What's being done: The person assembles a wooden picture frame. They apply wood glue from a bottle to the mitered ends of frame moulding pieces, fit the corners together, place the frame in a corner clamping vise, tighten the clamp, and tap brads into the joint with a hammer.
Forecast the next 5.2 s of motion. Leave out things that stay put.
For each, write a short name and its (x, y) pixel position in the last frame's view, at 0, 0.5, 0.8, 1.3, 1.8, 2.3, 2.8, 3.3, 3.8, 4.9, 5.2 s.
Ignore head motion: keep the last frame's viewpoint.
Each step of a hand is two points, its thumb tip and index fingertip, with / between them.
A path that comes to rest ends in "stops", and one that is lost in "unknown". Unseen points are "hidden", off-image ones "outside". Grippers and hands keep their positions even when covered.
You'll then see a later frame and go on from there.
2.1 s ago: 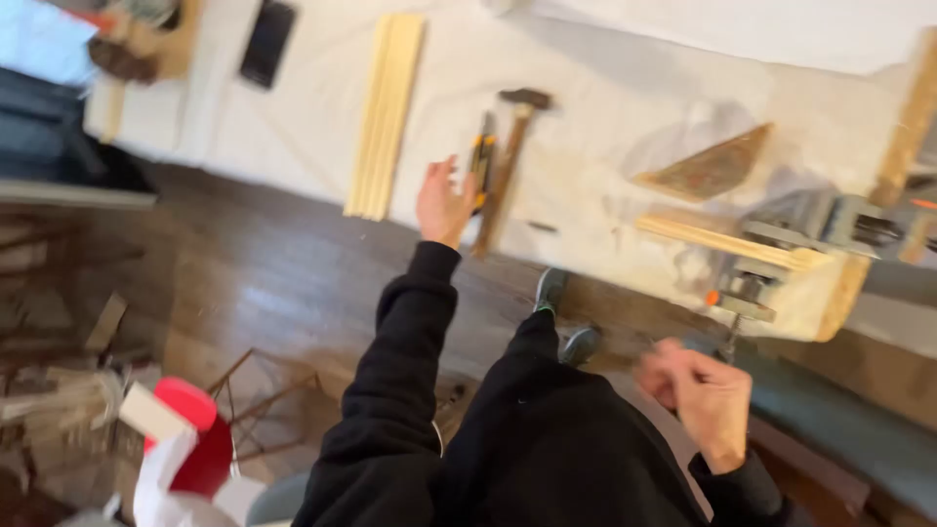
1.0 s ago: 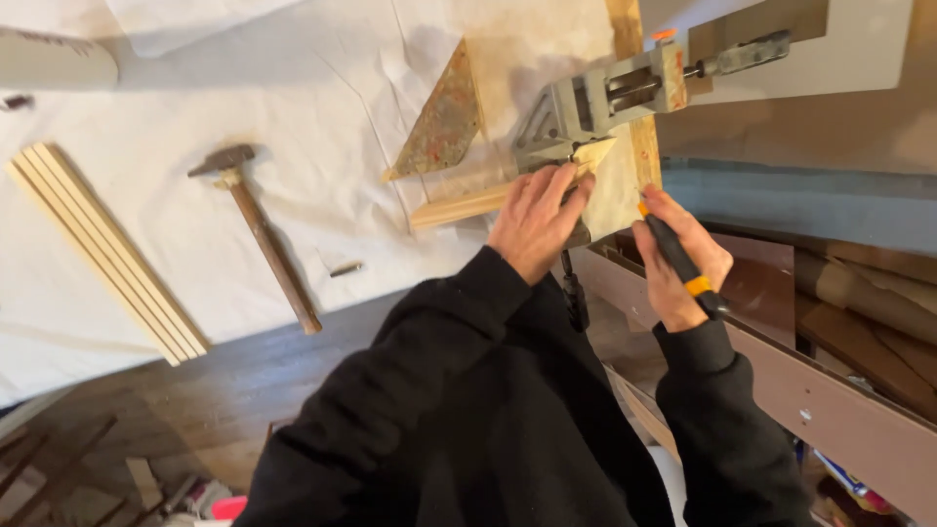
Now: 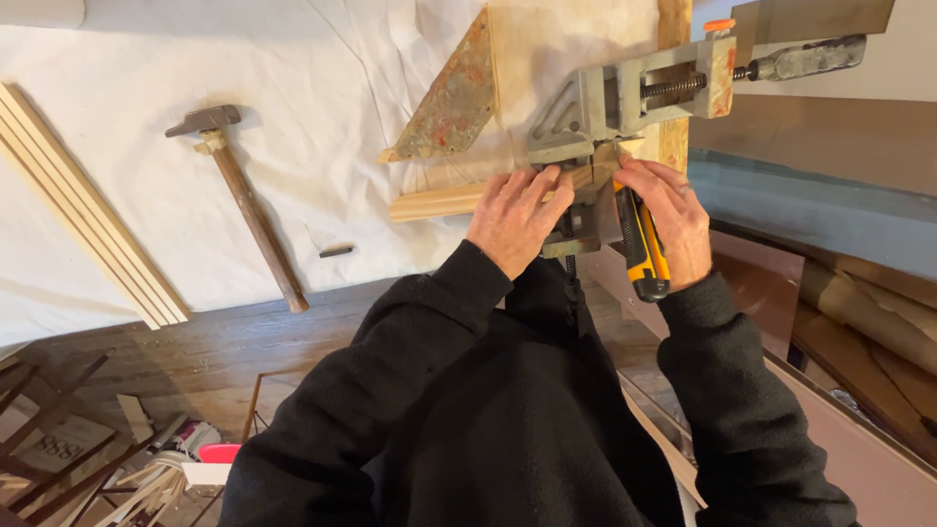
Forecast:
yellow and black utility knife: (640, 239) (651, 233) (633, 250) (637, 258) (650, 257) (658, 259) (657, 264) (647, 276) (365, 362) outside outside
left hand: (549, 208)/(565, 179) (549, 205)/(565, 176) (546, 207)/(563, 182) (546, 209)/(565, 179) (560, 206)/(566, 179) (560, 211)/(565, 180) (557, 212)/(560, 182) (545, 292)/(538, 283) (303, 389)/(313, 375) outside outside
right hand: (623, 209)/(620, 173) (630, 199)/(626, 169) (619, 217)/(606, 189) (617, 226)/(611, 199) (634, 219)/(620, 200) (635, 223)/(623, 201) (627, 246)/(618, 217) (605, 281)/(592, 243) (363, 366)/(349, 330) outside outside

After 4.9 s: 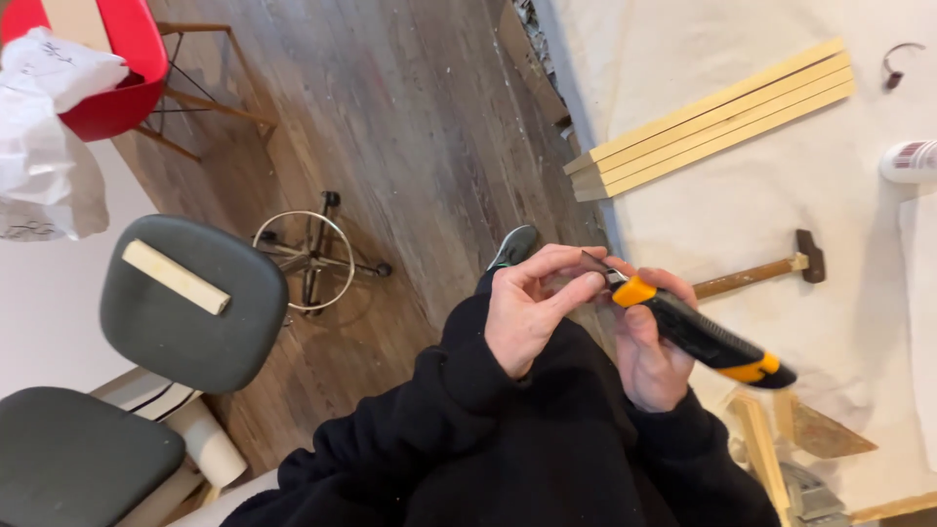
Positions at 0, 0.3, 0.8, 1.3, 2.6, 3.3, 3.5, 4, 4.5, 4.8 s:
yellow and black utility knife: (691, 331) (640, 363) (720, 345) (748, 348) (768, 198) (724, 185) stops
L-shaped wooden frame moulding: (729, 143) (729, 143) (729, 143) (729, 143) (890, 110) (857, 125) (836, 130) (767, 164) (623, 147) (665, 194)
left hand: (593, 282)/(603, 252) (590, 288)/(594, 243) (596, 300)/(604, 263) (623, 248)/(627, 244) (801, 147)/(827, 124) (769, 145)/(809, 123) (765, 154)/(793, 128) (697, 166)/(743, 145) (636, 158)/(645, 149) (715, 192)/(686, 192)
right hand: (638, 315)/(651, 272) (596, 323)/(619, 293) (682, 334)/(685, 289) (708, 332)/(702, 291) (725, 228)/(730, 215) (763, 360)/(768, 342) (778, 360)/(781, 343) outside outside/(860, 187) (812, 223)/(813, 182)

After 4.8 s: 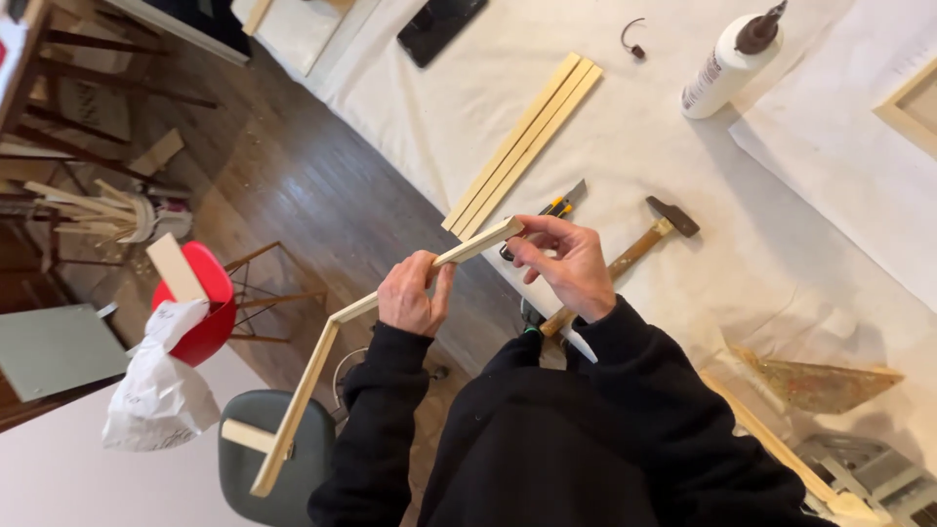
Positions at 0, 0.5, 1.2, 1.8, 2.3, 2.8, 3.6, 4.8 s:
L-shaped wooden frame moulding: (359, 307) (311, 330) (294, 350) (305, 329) (310, 324) (316, 318) (322, 319) (442, 317)
white glue bottle with brown nozzle: (729, 66) (729, 66) (741, 105) (786, 253) (814, 258) (801, 241) (787, 246) (601, 229)
left hand: (452, 263)/(438, 272) (402, 281)/(385, 275) (393, 293)/(383, 281) (425, 290)/(412, 279) (453, 314)/(441, 294) (464, 320)/(451, 295) (472, 320)/(459, 296) (577, 330)/(573, 307)
right hand: (513, 251)/(508, 220) (584, 172)/(553, 198) (744, 88)/(715, 78) (644, 277)/(704, 238) (814, 290)/(834, 221) (785, 278)/(800, 223) (754, 278)/(828, 214) (636, 273)/(612, 199)

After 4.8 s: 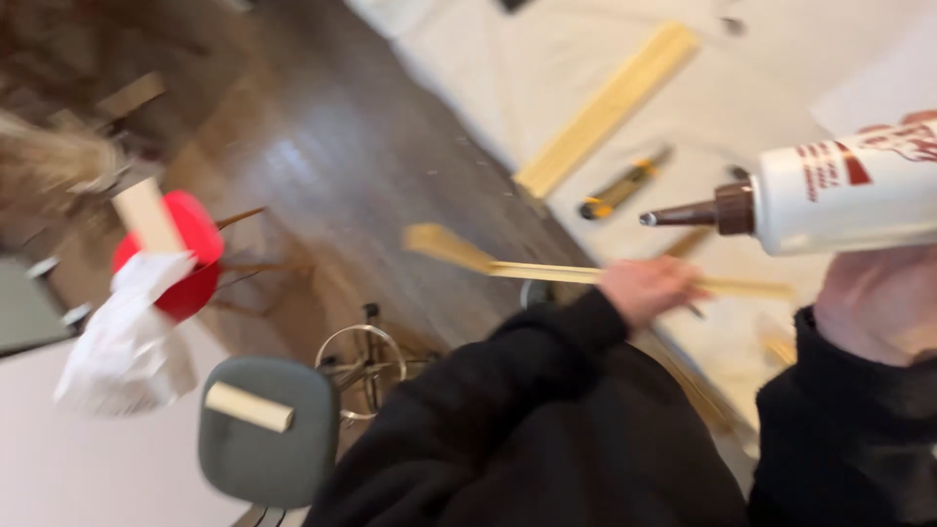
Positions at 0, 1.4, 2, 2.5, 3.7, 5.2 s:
L-shaped wooden frame moulding: (542, 272) (583, 271) (584, 272) (484, 258) (511, 215) (536, 202)
white glue bottle with brown nozzle: (849, 190) (732, 155) (737, 156) outside outside outside
left hand: (701, 302)/(693, 279) (711, 321)/(713, 314) (704, 322)/(698, 323) (636, 262)/(616, 252) (663, 233)/(657, 201) (699, 241)/(693, 203)
right hand: outside/(921, 153) (764, 179)/(850, 107) (781, 181)/(849, 117) outside (853, 250)/(834, 204) (888, 270)/(870, 216)

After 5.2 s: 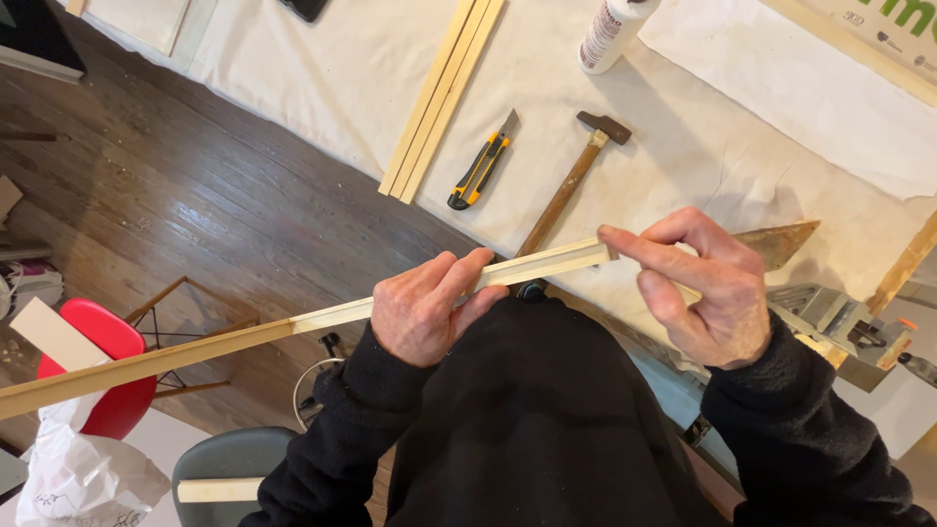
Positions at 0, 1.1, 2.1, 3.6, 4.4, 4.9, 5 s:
left hand: (502, 288)/(483, 254) (502, 287)/(486, 252) (502, 286)/(485, 250) (504, 287)/(486, 251) (504, 287)/(487, 251) (498, 295)/(485, 250) (480, 291)/(476, 252)
right hand: (652, 265)/(614, 227) (671, 273)/(635, 241) (681, 294)/(637, 231) (661, 298)/(621, 233) (668, 302)/(628, 236) (731, 293)/(702, 216) (686, 261)/(676, 192)

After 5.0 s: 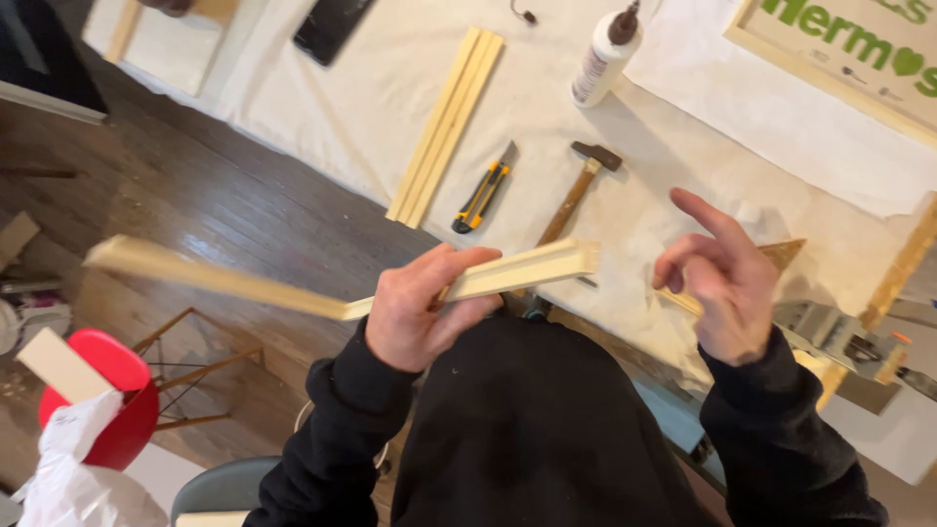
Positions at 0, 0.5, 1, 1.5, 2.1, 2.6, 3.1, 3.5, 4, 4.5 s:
L-shaped wooden frame moulding: (356, 309) (457, 361) (421, 281) (390, 300) (380, 301) stops
left hand: (494, 287)/(490, 250) (150, 270)/(254, 283) (408, 298)/(366, 159) (522, 289)/(570, 232) (518, 301)/(562, 258) stops
right hand: (693, 259)/(681, 194) (572, 238)/(571, 182) (571, 236)/(588, 171) (543, 279)/(584, 189) (648, 291)/(629, 266) (650, 288)/(630, 261) (656, 284)/(635, 257) (654, 291)/(633, 268) (664, 299)/(633, 279) (651, 297)/(624, 271)

